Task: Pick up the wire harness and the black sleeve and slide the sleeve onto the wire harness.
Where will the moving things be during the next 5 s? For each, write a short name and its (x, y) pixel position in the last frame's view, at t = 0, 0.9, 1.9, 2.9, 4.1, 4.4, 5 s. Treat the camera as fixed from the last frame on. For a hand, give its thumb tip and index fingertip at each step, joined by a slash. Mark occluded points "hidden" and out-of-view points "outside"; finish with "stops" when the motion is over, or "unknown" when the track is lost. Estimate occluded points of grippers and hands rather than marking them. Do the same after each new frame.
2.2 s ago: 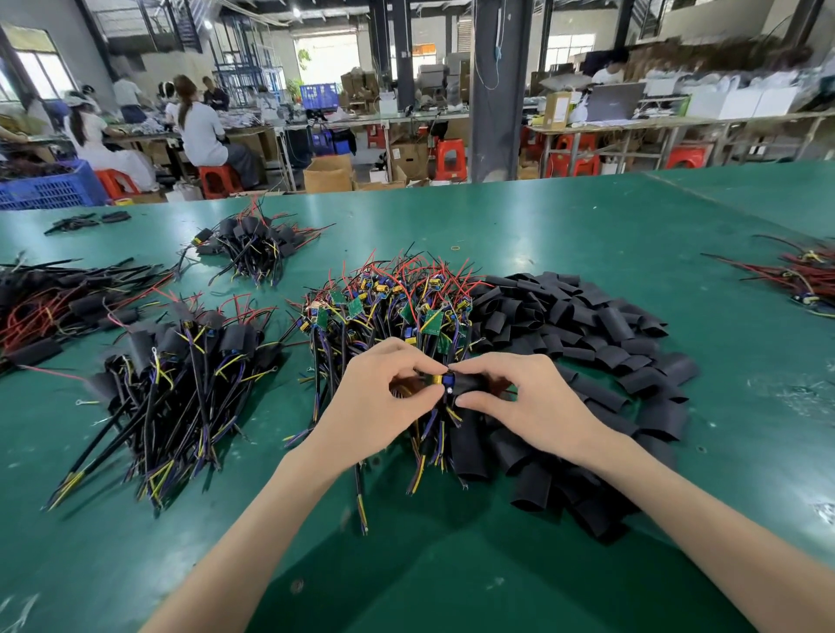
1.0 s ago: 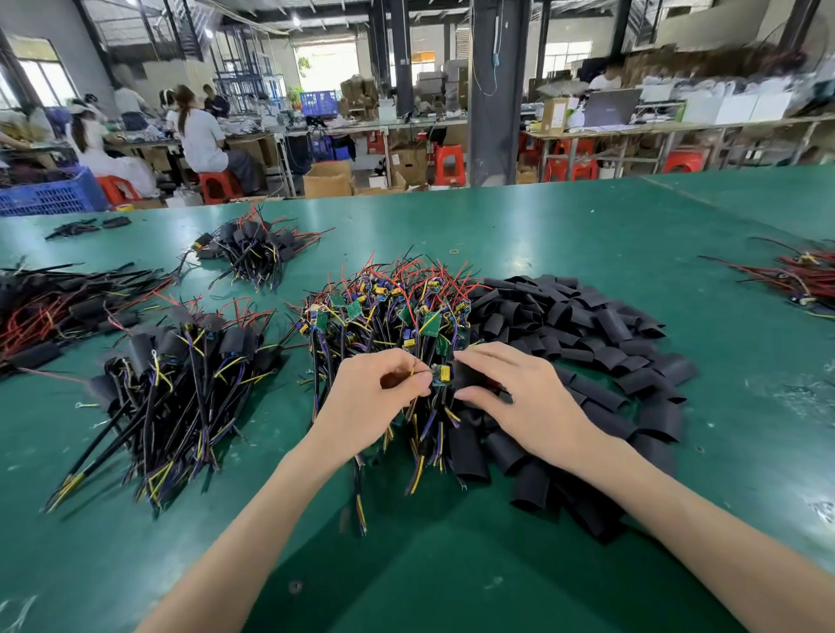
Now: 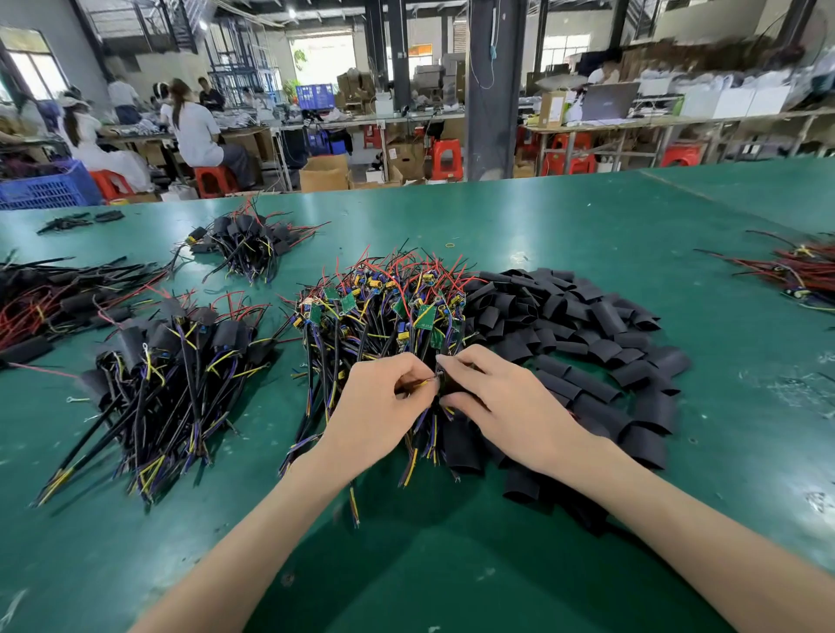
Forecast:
wire harness with small circuit board: (432, 380) (433, 372) (182, 318) hidden hidden hidden hidden
black sleeve: (453, 382) (453, 368) (195, 302) hidden hidden hidden hidden
wire harness with small circuit board: hidden hidden hidden (382, 314) (377, 277) (331, 214) (391, 306)
black sleeve: hidden hidden (512, 354) (512, 354) (505, 357) (504, 356) (505, 337)
left hand: (431, 382)/(433, 389) (425, 373)/(428, 377) (195, 343)/(170, 319) (405, 305)/(402, 303) (392, 265)/(392, 270) (333, 190)/(350, 188) (394, 308)/(394, 314)
right hand: (441, 392)/(433, 350) (443, 381)/(462, 374) (508, 359)/(506, 337) (506, 356)/(515, 336) (498, 360)/(506, 331) (496, 356)/(505, 329) (494, 349)/(501, 325)

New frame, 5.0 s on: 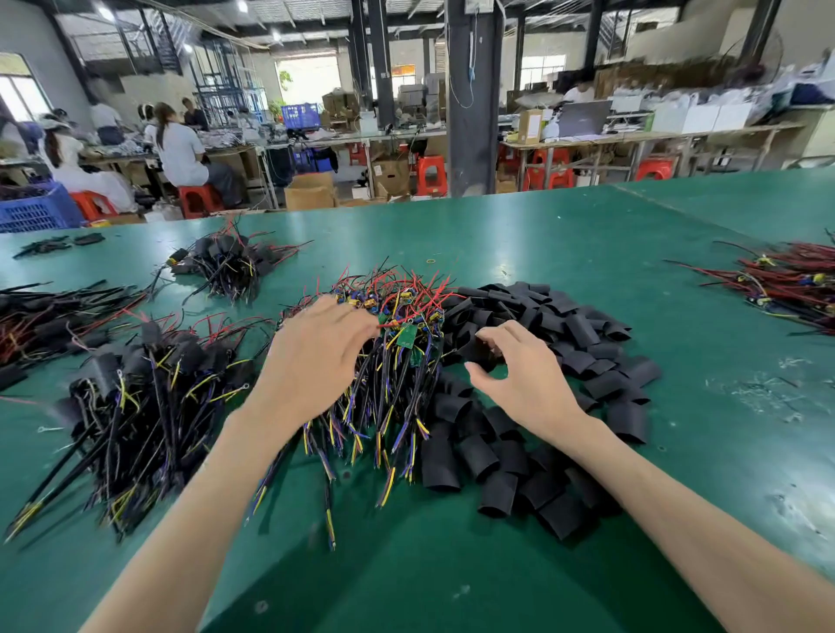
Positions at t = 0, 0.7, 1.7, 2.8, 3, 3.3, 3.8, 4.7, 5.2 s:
wire harness with small circuit board: (365, 326) (374, 357) (373, 369) (408, 381) (411, 385) (413, 384) (416, 385) (407, 387) (403, 385)
black sleeve: (480, 352) (470, 352) (468, 357) (448, 377) (450, 379) (450, 377) (448, 379) (436, 391) (430, 389)
left hand: (368, 328)/(369, 334) (376, 356)/(376, 363) (368, 369)/(369, 379) (426, 390)/(419, 357) (426, 393)/(418, 365) (421, 392)/(423, 370) (416, 395)/(421, 360) (408, 395)/(400, 350) (405, 387)/(410, 366)
right hand: (470, 365)/(476, 340) (461, 365)/(466, 339) (475, 374)/(466, 342) (453, 394)/(439, 366) (454, 395)/(439, 365) (452, 396)/(438, 363) (450, 397)/(433, 364) (444, 405)/(419, 373) (438, 402)/(416, 369)

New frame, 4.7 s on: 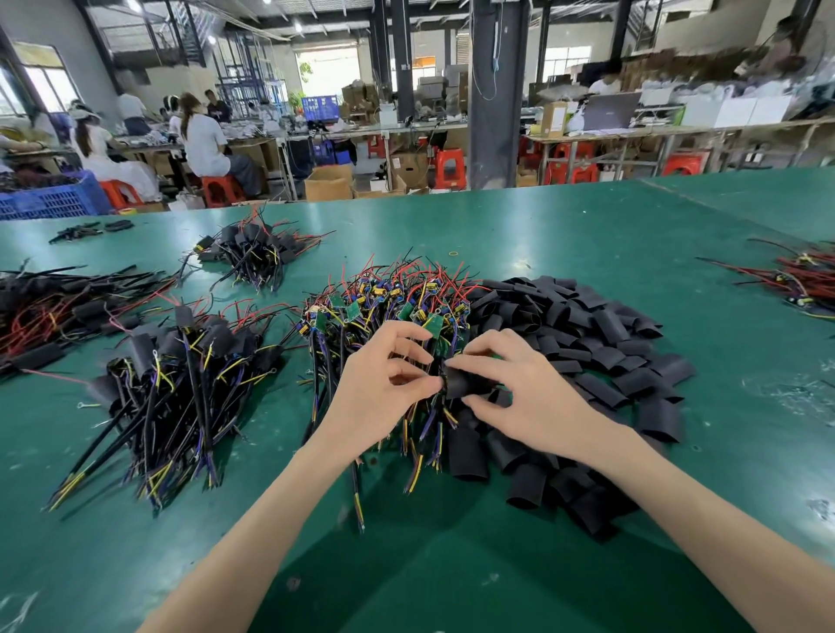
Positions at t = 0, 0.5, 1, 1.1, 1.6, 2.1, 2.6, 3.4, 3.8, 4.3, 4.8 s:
wire harness with small circuit board: (436, 376) (432, 373) (240, 282) (206, 297) (185, 344) hidden hidden hidden hidden hidden hidden
black sleeve: (465, 381) (458, 379) (258, 261) (216, 273) hidden hidden hidden hidden hidden hidden hidden
wire harness with small circuit board: hidden hidden hidden hidden hidden (402, 306) (394, 289) (367, 316) (371, 328) (386, 340) (433, 357)
black sleeve: hidden hidden hidden hidden (490, 390) (506, 361) (507, 353) (514, 342) (516, 347) (514, 347) (472, 360)
left hand: (436, 384)/(430, 339) (433, 376)/(440, 354) (231, 300)/(253, 282) (202, 335)/(211, 302) (216, 357)/(196, 348) (419, 298)/(411, 310) (400, 283)/(402, 285) (359, 305)/(375, 301) (360, 322)/(376, 317) (378, 331)/(397, 325) (424, 353)/(433, 342)
right hand: (471, 396)/(447, 362) (466, 392)/(445, 359) (526, 360)/(503, 358) (491, 384)/(483, 378) (484, 401)/(491, 379) (503, 371)/(503, 339) (505, 363)/(504, 331) (510, 360)/(512, 330) (512, 365)/(511, 335) (507, 364)/(506, 334) (474, 380)/(465, 343)

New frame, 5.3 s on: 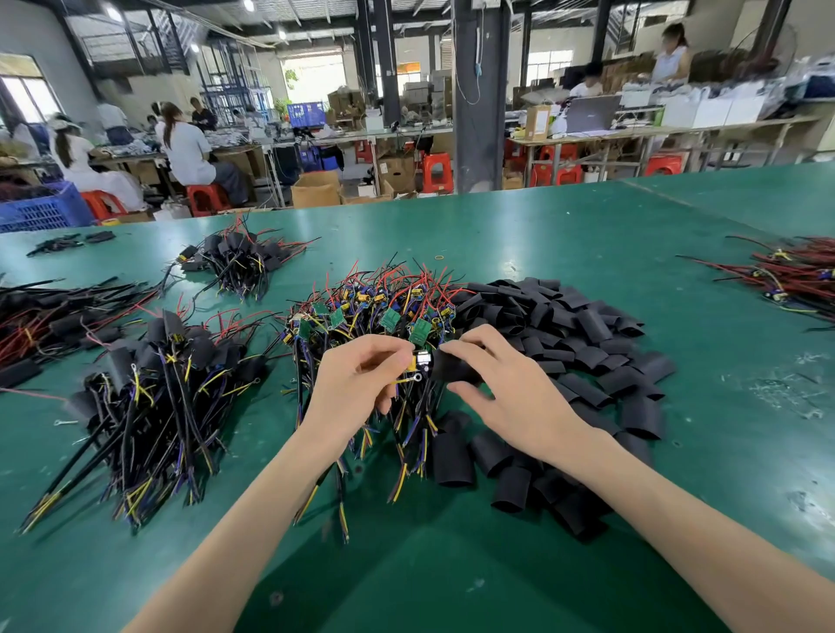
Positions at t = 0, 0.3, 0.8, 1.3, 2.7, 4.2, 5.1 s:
wire harness with small circuit board: (416, 362) (420, 371) (416, 378) (320, 322) hidden hidden hidden
black sleeve: (453, 365) (451, 374) (443, 379) (350, 318) hidden hidden hidden
wire harness with small circuit board: hidden hidden hidden hidden (416, 323) (344, 335) (395, 367)
black sleeve: hidden hidden hidden hidden hidden (484, 350) (467, 360)
left hand: (405, 355)/(415, 350) (412, 366)/(423, 362) (413, 372)/(416, 354) (317, 314)/(320, 301) (421, 314)/(409, 319) (364, 332)/(369, 337) (416, 377)/(436, 342)
right hand: (449, 381)/(442, 346) (447, 386)/(438, 352) (446, 391)/(434, 357) (530, 333)/(534, 316) (489, 383)/(499, 363) (481, 371)/(478, 332) (463, 379)/(446, 329)

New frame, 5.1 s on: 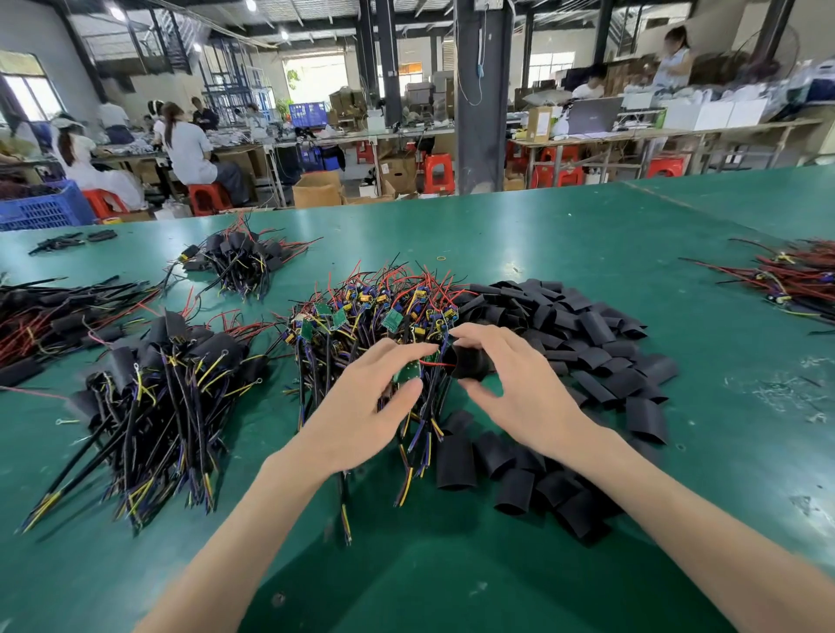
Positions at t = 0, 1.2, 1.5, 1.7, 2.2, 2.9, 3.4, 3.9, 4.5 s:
wire harness with small circuit board: (398, 368) (421, 384) (421, 384) (422, 381) (422, 377) (173, 319) hidden hidden hidden
black sleeve: (470, 362) (456, 381) (452, 389) (454, 385) (451, 383) (188, 300) hidden hidden hidden
wire harness with small circuit board: hidden hidden hidden hidden hidden hidden hidden (381, 298) (332, 168)
black sleeve: (455, 463) (455, 463) (455, 463) (455, 463) (455, 463) (458, 459) (458, 396) (488, 371) (497, 365)
left hand: (419, 378)/(439, 344) (411, 387)/(432, 361) (423, 396)/(430, 362) (424, 391)/(434, 353) (420, 382)/(429, 340) (177, 342)/(176, 305) (278, 314)/(279, 293) (385, 300)/(383, 307) (316, 179)/(335, 144)
right hand: (465, 380)/(449, 330) (456, 395)/(434, 351) (452, 404)/(429, 357) (450, 400)/(432, 351) (445, 400)/(431, 354) (446, 489)/(436, 434) (452, 419)/(443, 374) (468, 361)/(461, 364) (473, 378)/(477, 363)

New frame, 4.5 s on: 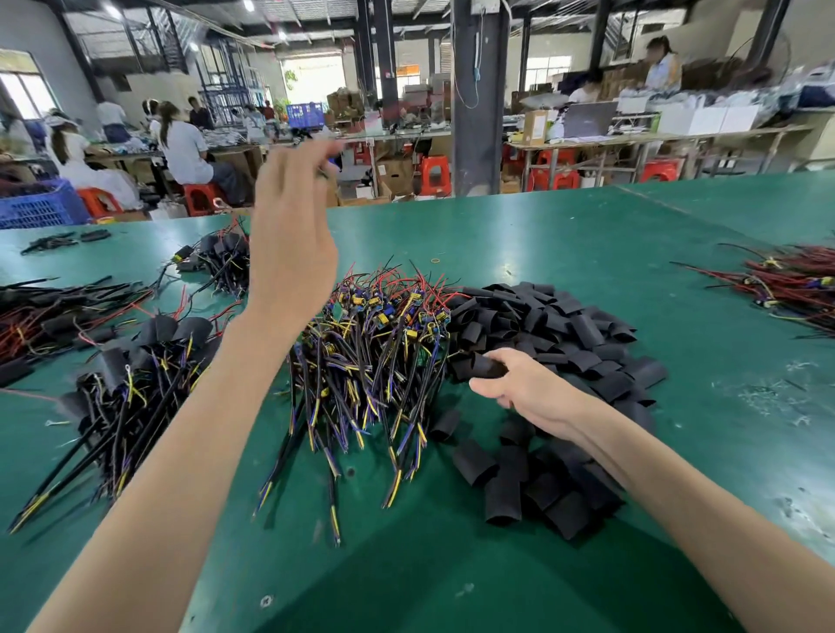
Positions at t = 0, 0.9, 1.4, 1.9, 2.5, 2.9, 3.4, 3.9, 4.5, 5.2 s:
wire harness with small circuit board: (324, 172) (340, 346) (350, 353) (412, 379) (422, 374) (408, 382) (418, 375) (417, 374) (420, 385) (417, 391)
black sleeve: (488, 368) (483, 364) (481, 362) (444, 385) (470, 357) (461, 357) (461, 378) (461, 381) (461, 386) (448, 396)
left hand: (307, 183)/(327, 149) (361, 338)/(371, 343) (371, 341)/(383, 345) (421, 389)/(433, 346) (339, 324)/(348, 304) (398, 376)/(407, 389) (399, 371)/(414, 361) (398, 368)/(416, 358) (405, 380)/(419, 373) (411, 391)/(421, 382)
right hand: (464, 380)/(469, 366) (462, 386)/(472, 349) (459, 384)/(470, 350) (426, 409)/(429, 363) (449, 377)/(453, 339) (441, 378)/(441, 337) (439, 400)/(437, 355) (440, 403)/(435, 378) (442, 414)/(432, 383) (431, 418)/(423, 380)

